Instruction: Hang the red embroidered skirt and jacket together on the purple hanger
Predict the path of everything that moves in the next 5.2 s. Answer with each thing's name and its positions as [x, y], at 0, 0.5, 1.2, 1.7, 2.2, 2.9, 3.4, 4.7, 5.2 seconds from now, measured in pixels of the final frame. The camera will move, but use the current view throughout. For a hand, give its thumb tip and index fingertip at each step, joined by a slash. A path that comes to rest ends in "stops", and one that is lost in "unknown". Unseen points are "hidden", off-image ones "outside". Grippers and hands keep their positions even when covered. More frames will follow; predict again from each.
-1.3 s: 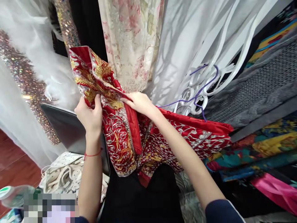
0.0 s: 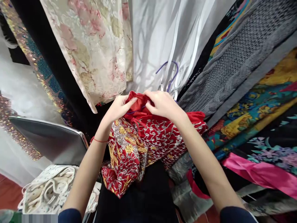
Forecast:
red and gold embroidered jacket: [124, 149] [133, 150] [136, 150] [129, 130] [123, 124] [114, 130] [112, 126] [179, 139] [156, 127]
red embroidered skirt: [160, 136] [169, 137] [173, 137] [165, 134] [161, 135] [157, 137] stops
purple hanger: [170, 83] [168, 92] [170, 92] [168, 93] [167, 92] stops
left hand: [138, 99]/[134, 106] [157, 97]/[152, 107] [159, 102]/[151, 101] [146, 144]/[134, 143] [119, 129]/[118, 128] [110, 104]/[110, 103] [118, 100]/[114, 101] [146, 114]/[141, 124] [159, 118]/[154, 128]
right hand: [149, 102]/[143, 99] [174, 111]/[170, 115] [177, 119]/[172, 117] [174, 116]/[173, 119] [174, 114]/[169, 115] [193, 120]/[192, 123] [215, 125]/[211, 125] [185, 166]/[186, 150] [159, 133]/[158, 127]

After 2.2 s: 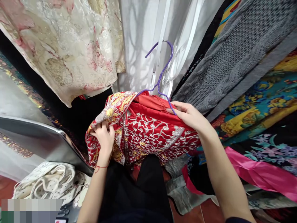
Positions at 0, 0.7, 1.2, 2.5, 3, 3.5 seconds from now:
red and gold embroidered jacket: [110, 121] [99, 128] [97, 124] [169, 139] [146, 124] [149, 121]
red embroidered skirt: [153, 133] [147, 135] stops
left hand: [109, 125]/[109, 125] [98, 98]/[98, 97] [107, 93]/[102, 95] [135, 110]/[130, 121] [149, 114]/[143, 126] [145, 124]/[139, 123]
right hand: [167, 110]/[163, 111] [189, 116]/[187, 120] [214, 122]/[208, 122] [176, 168]/[178, 151] [152, 129]/[152, 124] [185, 134]/[181, 133]

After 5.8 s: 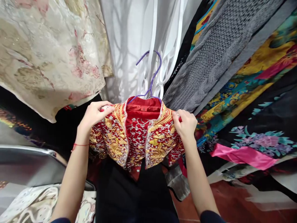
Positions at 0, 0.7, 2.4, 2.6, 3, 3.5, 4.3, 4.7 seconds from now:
red and gold embroidered jacket: [137, 133] [140, 132] [140, 129] [140, 129] [140, 130] [140, 126] stops
left hand: [114, 108]/[110, 110] [117, 108]/[106, 116] [123, 164]/[124, 162] [134, 164]/[133, 161] [134, 165]/[133, 162] [135, 168]/[134, 163] [138, 169]/[137, 165] [139, 169]/[138, 167]
right hand: [173, 112]/[176, 120] [161, 114]/[170, 116] [145, 159]/[144, 160] [141, 160]/[139, 160] [143, 164]/[142, 162] [141, 168]/[143, 166] stops

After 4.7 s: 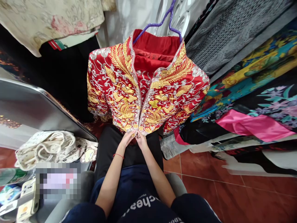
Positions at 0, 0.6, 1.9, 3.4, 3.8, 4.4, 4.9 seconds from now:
right hand: [138, 131]/[139, 130] [138, 131]/[139, 129] [139, 131]/[140, 129] [136, 131]/[136, 133] [136, 130]/[137, 133] [137, 125]/[138, 128] [143, 106]/[141, 109]

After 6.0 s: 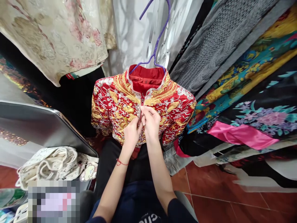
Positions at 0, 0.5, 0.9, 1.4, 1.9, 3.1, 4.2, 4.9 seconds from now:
left hand: [141, 122]/[141, 123] [141, 122]/[141, 125] [120, 97]/[117, 95] [105, 67]/[105, 71] [105, 77]/[109, 85] [106, 86]/[110, 91] [138, 130]/[134, 134] [131, 135]/[129, 137]
right hand: [142, 108]/[142, 110] [143, 95]/[142, 100] [159, 95]/[158, 102] [197, 82]/[191, 89] [185, 94]/[183, 99] [149, 96]/[145, 102] [138, 131]/[139, 137] [135, 143]/[135, 147]

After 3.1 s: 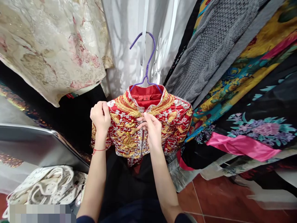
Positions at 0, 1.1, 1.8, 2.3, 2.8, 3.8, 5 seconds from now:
red and gold embroidered jacket: [142, 124] [141, 120] [141, 120] [140, 119] [137, 123] [150, 132] [216, 175]
left hand: [104, 104]/[108, 107] [138, 144]/[133, 148] [131, 149]/[129, 152] [124, 154]/[122, 156] [95, 149]/[104, 160] [105, 92]/[96, 89] [133, 157]/[138, 159]
right hand: [145, 112]/[142, 117] [138, 145]/[139, 151] [136, 157]/[136, 161] [138, 157]/[139, 157] [164, 115]/[169, 106] [158, 108]/[162, 109] outside/[285, 197]

